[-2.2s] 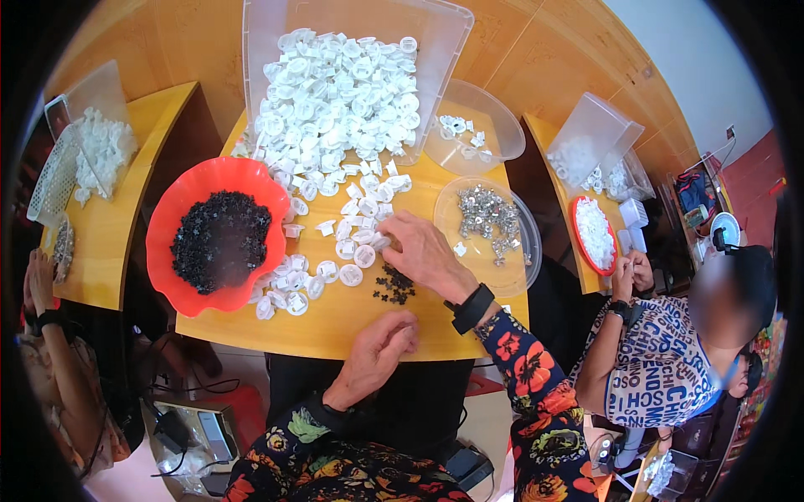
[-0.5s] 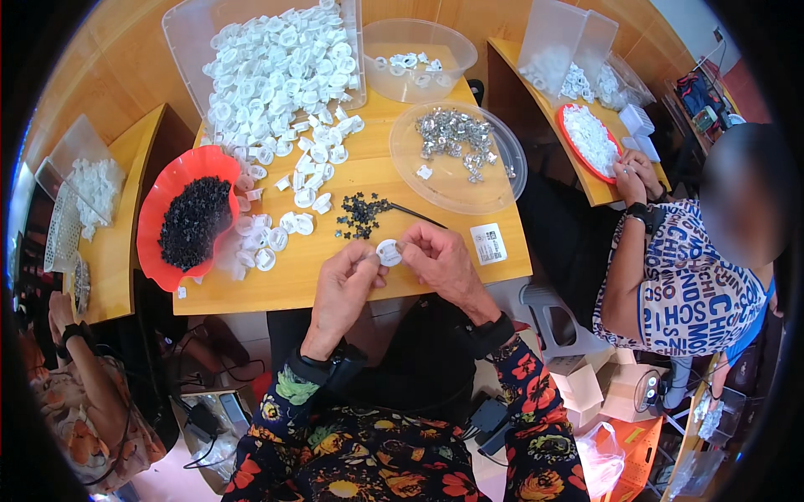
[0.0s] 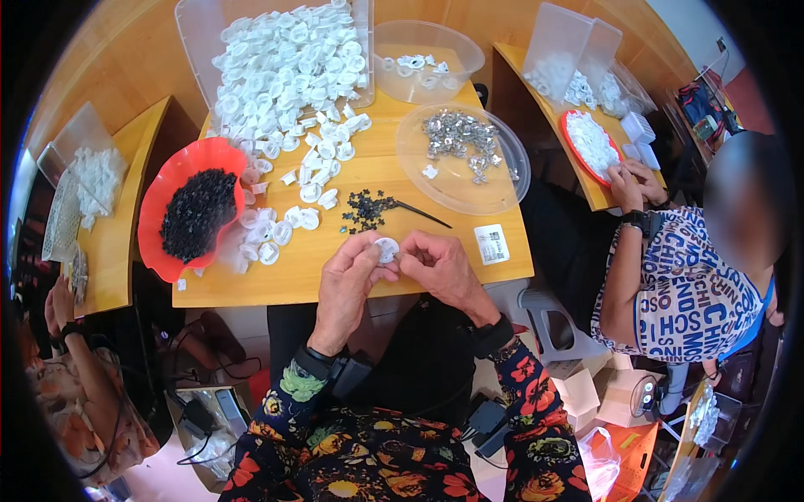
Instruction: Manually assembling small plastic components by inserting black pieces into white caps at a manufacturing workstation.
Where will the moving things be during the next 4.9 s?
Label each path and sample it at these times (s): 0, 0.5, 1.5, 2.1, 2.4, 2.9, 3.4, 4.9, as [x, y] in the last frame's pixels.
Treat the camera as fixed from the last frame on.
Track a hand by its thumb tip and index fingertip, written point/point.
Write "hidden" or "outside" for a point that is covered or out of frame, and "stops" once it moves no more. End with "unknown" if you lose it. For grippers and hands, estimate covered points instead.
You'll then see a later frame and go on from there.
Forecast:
small metal clip: hidden hidden hidden hidden hidden [461, 190] [443, 195] [386, 261]
right hand: [404, 257]/[407, 260] [408, 251]/[413, 258] [490, 178]/[487, 176] [489, 174]/[485, 171] [473, 175]/[470, 173] [472, 185]/[468, 182] [448, 199]/[446, 196] [397, 262]/[399, 255]

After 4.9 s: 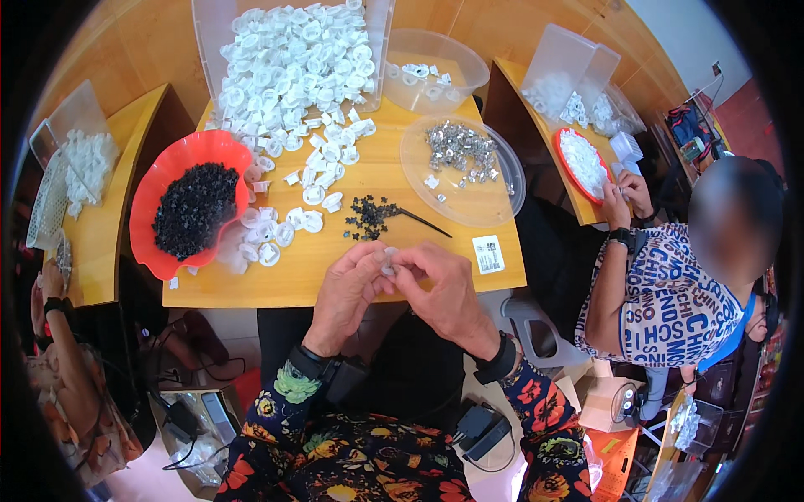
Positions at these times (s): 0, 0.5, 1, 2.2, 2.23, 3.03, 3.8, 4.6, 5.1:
left hand: [378, 252]/[390, 250] [378, 253]/[393, 250] [372, 251]/[391, 252] [374, 253]/[385, 249] [374, 253]/[384, 249] [369, 249]/[381, 245] [370, 249]/[381, 249] [366, 260]/[371, 254] [368, 258]/[376, 254]

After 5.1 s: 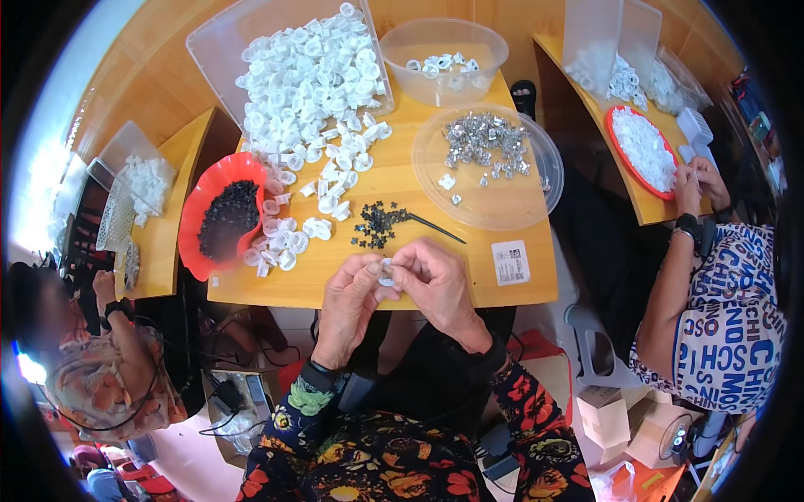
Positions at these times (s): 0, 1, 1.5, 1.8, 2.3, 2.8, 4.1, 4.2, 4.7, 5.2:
white plastic cap: [387, 272] [382, 270] [388, 273] [388, 273] [396, 277] [401, 282] [383, 283] stops
small black plastic piece: hidden hidden hidden hidden hidden hidden [396, 268] [390, 269] [378, 275] [379, 277]
left hand: [371, 265]/[382, 261] [364, 259]/[380, 261] [372, 271]/[391, 260] [373, 269]/[394, 260] [378, 274]/[399, 266] [380, 279]/[400, 271] [364, 277]/[387, 273] [365, 273]/[388, 270] stops
right hand: [392, 272]/[397, 266] [386, 280]/[386, 270] [399, 273]/[393, 267] [398, 273]/[394, 264] [409, 271]/[404, 263] [409, 268]/[408, 263] [407, 270]/[400, 259] [402, 273]/[395, 263] [395, 277]/[389, 269] [394, 277]/[390, 269]

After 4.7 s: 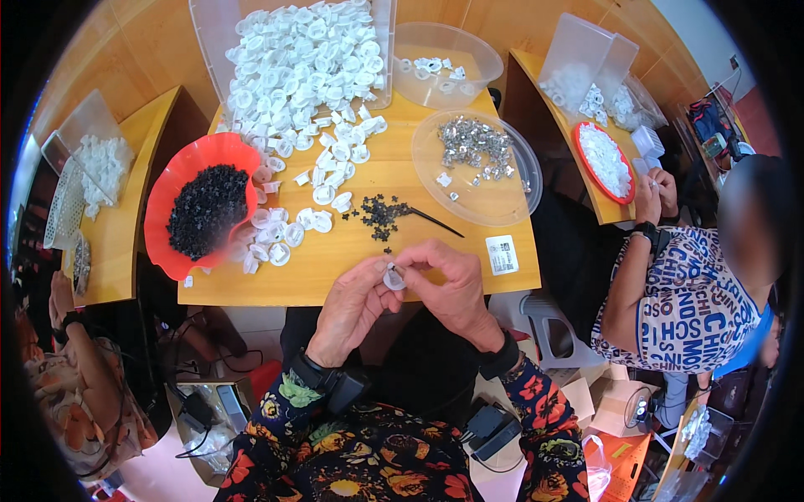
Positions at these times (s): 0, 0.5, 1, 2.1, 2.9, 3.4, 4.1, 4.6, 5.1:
white plastic cap: [394, 277] [394, 278] [395, 278] [396, 271] [397, 279] [407, 285] [410, 296] [410, 283] [425, 286]
small black plastic piece: [391, 267] [392, 269] [394, 269] [396, 266] [398, 277] [408, 281] [411, 294] [410, 280] [426, 285]
left hand: [377, 263]/[398, 264] [378, 266]/[395, 261] [383, 268]/[401, 260] [380, 260]/[402, 260] [381, 268]/[407, 266] [393, 274]/[414, 275] [399, 281]/[419, 288] [399, 276]/[420, 274] [419, 281]/[431, 274]
right hand: [407, 269]/[403, 261] [407, 268]/[405, 261] [409, 270]/[407, 264] [419, 281]/[405, 257] [410, 295]/[401, 265] [413, 301]/[411, 273] [413, 309]/[418, 282] [422, 282]/[421, 273] [426, 278]/[433, 266]

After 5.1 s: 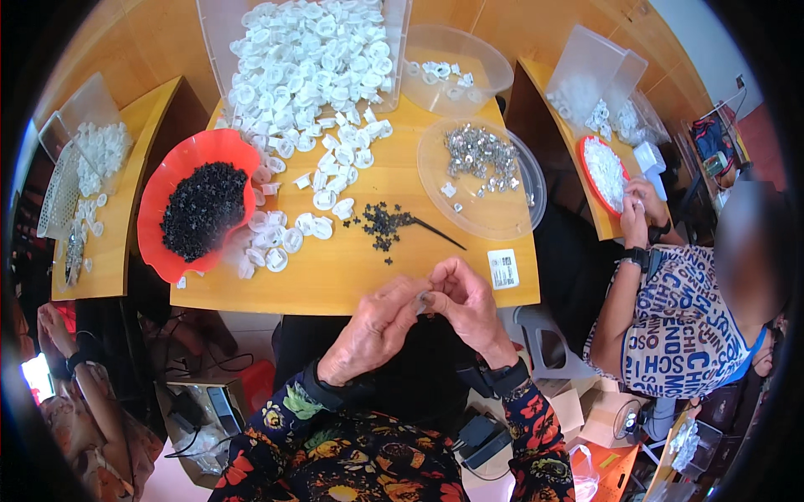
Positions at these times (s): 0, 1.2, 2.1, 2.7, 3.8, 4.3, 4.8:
white plastic cap: [343, 208] [341, 212] [395, 260] [392, 272] [377, 281] [381, 283] [392, 283]
left hand: [417, 298]/[429, 290] [391, 284]/[405, 278] [371, 253]/[390, 250] [376, 263]/[392, 259] [359, 273]/[376, 266] [360, 272]/[377, 267] [375, 275]/[390, 271]
right hand: [424, 292]/[431, 281] [353, 209]/[357, 203] [411, 258]/[410, 252] [406, 269]/[401, 259] [458, 263]/[458, 260] [426, 245]/[424, 238] [463, 206]/[456, 203]

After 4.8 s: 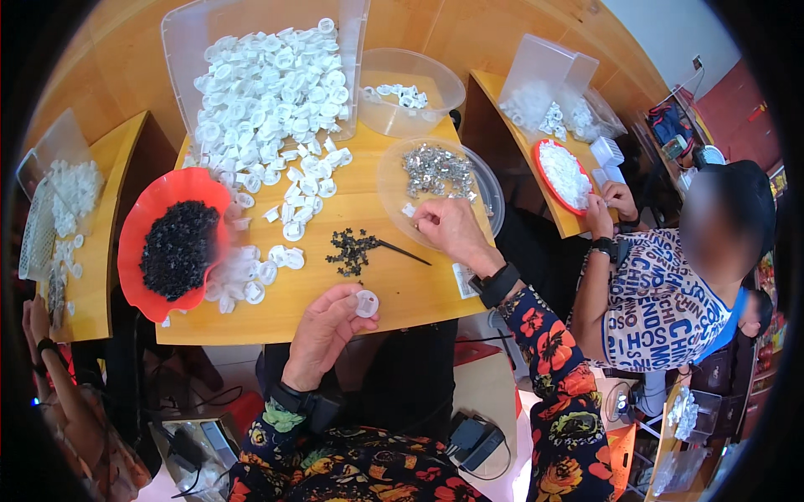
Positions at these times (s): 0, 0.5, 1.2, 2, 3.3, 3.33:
small metal clip: [416, 223] [390, 268] [374, 277] [366, 291] stops
right hand: [425, 222]/[419, 220] [394, 269]/[382, 260] [379, 274]/[376, 270] [376, 292]/[377, 282] [377, 303]/[372, 297] [376, 302]/[372, 296]

